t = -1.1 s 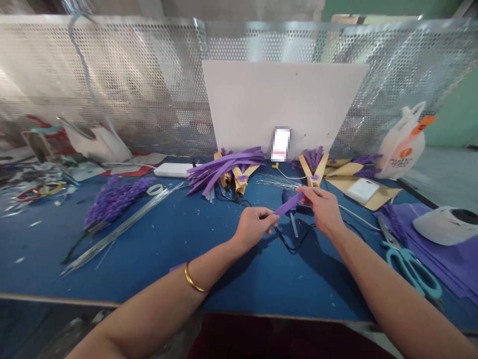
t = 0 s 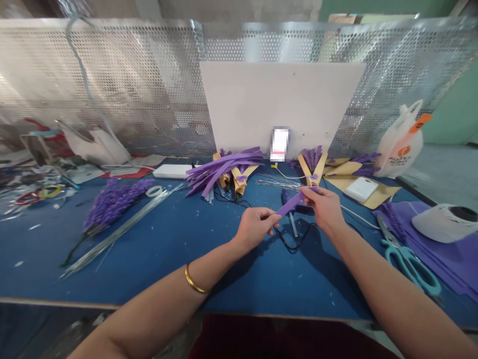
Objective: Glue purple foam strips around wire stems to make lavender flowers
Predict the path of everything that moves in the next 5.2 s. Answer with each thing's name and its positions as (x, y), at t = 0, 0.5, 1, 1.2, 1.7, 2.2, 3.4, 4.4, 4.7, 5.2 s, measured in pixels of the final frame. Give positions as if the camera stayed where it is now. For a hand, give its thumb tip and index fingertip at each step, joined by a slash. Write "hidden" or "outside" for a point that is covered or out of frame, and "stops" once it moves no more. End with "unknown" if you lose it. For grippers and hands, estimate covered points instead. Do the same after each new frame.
purple foam strip: (294, 201) (294, 200) (302, 198) (306, 199) (295, 201) (279, 183) (257, 172) (260, 173) stops
blue hot glue gun: (288, 198) (288, 198) (288, 198) (288, 198) (288, 198) (288, 198) (295, 199) (333, 175) (336, 176) (330, 176)
left hand: (282, 216)/(280, 223) (280, 216)/(278, 222) (282, 214)/(280, 223) (284, 217)/(281, 224) (281, 217)/(280, 223) (270, 203)/(270, 206) (253, 191)/(253, 192) (256, 193)/(256, 194) stops
right hand: (301, 189)/(302, 190) (310, 182)/(306, 186) (276, 212)/(275, 209) (282, 204)/(282, 204) (308, 184)/(305, 185) (332, 175)/(326, 176) (311, 208)/(307, 199) (329, 184)/(322, 187) (321, 188)/(320, 187) (318, 188)/(317, 185)

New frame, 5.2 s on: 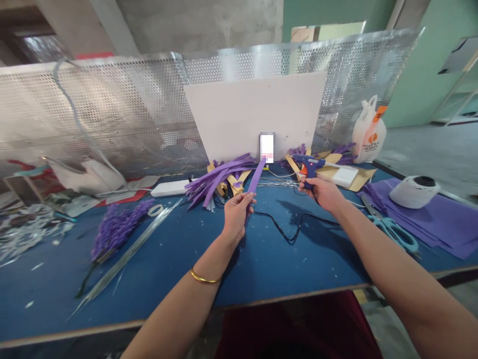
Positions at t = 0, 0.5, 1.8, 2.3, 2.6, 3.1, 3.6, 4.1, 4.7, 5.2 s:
purple foam strip: (256, 176) (256, 174) (273, 307) (271, 310) (267, 312) (267, 309) (267, 315) (285, 321) (312, 329) (286, 192)
blue hot glue gun: (308, 167) (293, 175) (154, 248) (155, 249) (158, 248) (157, 245) (163, 237) (163, 235) (168, 236) (168, 236)
left hand: (255, 193)/(255, 196) (257, 194)/(260, 196) (273, 317)/(304, 337) (271, 321)/(298, 344) (264, 331)/(292, 352) (268, 327)/(293, 347) (266, 333)/(291, 350) unknown
right hand: (305, 180)/(305, 177) (295, 187)/(296, 183) (168, 244)/(171, 245) (176, 247)/(182, 243) (176, 248)/(182, 243) (174, 234)/(177, 233) (175, 238)/(174, 237) (175, 251)/(166, 244) (243, 214)/(236, 204) (283, 192)/(272, 197)

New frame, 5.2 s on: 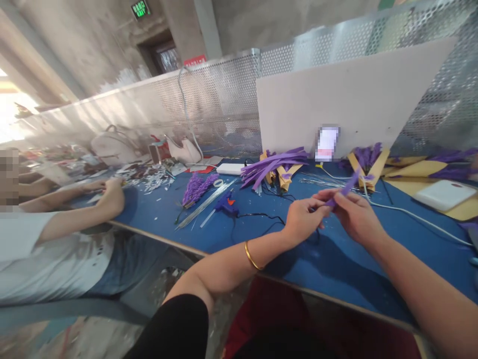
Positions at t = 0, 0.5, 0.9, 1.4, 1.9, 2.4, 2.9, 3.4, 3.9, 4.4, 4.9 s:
purple foam strip: (344, 191) (355, 221) (349, 223) (345, 225) (342, 218) stops
blue hot glue gun: (226, 203) (227, 202) (228, 202) (223, 192) (271, 202) (286, 209) (279, 209) (274, 207) (279, 210) (290, 220) (294, 224)
left hand: (334, 209)/(334, 215) (235, 197)/(224, 209) (234, 204)/(230, 215) (231, 198)/(228, 209) (276, 221)/(263, 234) (288, 232)/(276, 243) (285, 229)/(267, 243) (277, 227)/(262, 240) (278, 228)/(268, 225) (290, 241)/(276, 247) (291, 247)/(279, 251)
right hand: (340, 191)/(323, 194) (351, 193)/(353, 202) (341, 198)/(346, 196) (342, 197)/(348, 194) (297, 206)/(294, 202) (312, 209)/(307, 208) (316, 206)/(315, 206) (322, 216)/(325, 215) (415, 233)/(401, 244) (324, 233)/(320, 227) (321, 227)/(322, 226)

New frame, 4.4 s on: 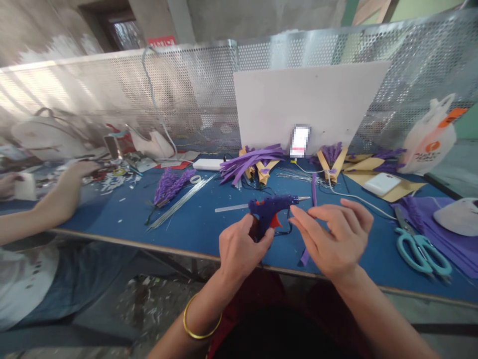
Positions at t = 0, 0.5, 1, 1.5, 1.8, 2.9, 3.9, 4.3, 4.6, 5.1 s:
blue hot glue gun: (269, 210) (272, 213) (267, 213) (270, 215) (271, 215) (275, 217) (276, 218) (276, 214) (278, 214) (280, 217)
left hand: (268, 229)/(256, 235) (270, 233)/(259, 239) (263, 230)/(254, 235) (268, 232)/(260, 235) (268, 233)/(260, 238) (271, 235)/(264, 236) (273, 234)/(265, 239) (273, 231)/(264, 234) (274, 231)/(266, 233) (279, 233)/(271, 235)
right hand: (296, 217)/(293, 212) (295, 213)/(295, 212) (299, 219)/(304, 223) (295, 213)/(291, 207) (296, 213)/(291, 214) (297, 216)/(295, 220) (293, 215)/(291, 214) (298, 222)/(298, 226) (303, 221)/(308, 227) (299, 214)/(297, 210)

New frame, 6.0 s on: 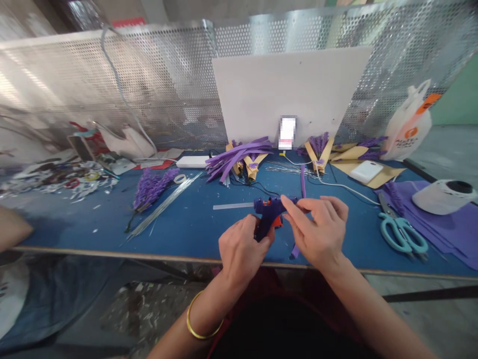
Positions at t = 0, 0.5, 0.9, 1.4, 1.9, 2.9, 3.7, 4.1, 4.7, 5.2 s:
right hand: (288, 213)/(283, 199) (283, 224)/(282, 212) (296, 214)/(296, 203) (293, 211)/(295, 209) (294, 212)/(296, 201) (299, 214)/(300, 207) (309, 217)/(307, 219) (317, 218)/(323, 239) (302, 202)/(301, 203) (334, 225)/(327, 235)

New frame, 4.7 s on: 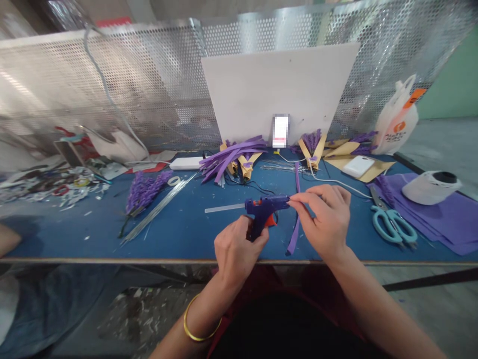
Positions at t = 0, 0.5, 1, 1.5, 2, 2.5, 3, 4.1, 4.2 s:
blue hot glue gun: (262, 208) (258, 206) (255, 204) (261, 208) (258, 205) (260, 206) (256, 200) (246, 194) (249, 195)
left hand: (261, 227)/(253, 230) (257, 224)/(249, 228) (256, 223)/(248, 226) (260, 226)/(251, 230) (258, 224)/(250, 230) (260, 226)/(251, 232) (259, 219)/(253, 227) (255, 209)/(263, 205) (255, 210)/(265, 207)
right hand: (294, 199)/(294, 199) (325, 220)/(319, 229) (308, 209)/(307, 207) (295, 201)/(294, 199) (323, 214)/(317, 219) (294, 203)/(293, 202) (305, 214)/(305, 227) (263, 256)/(262, 229) (268, 248)/(265, 233)

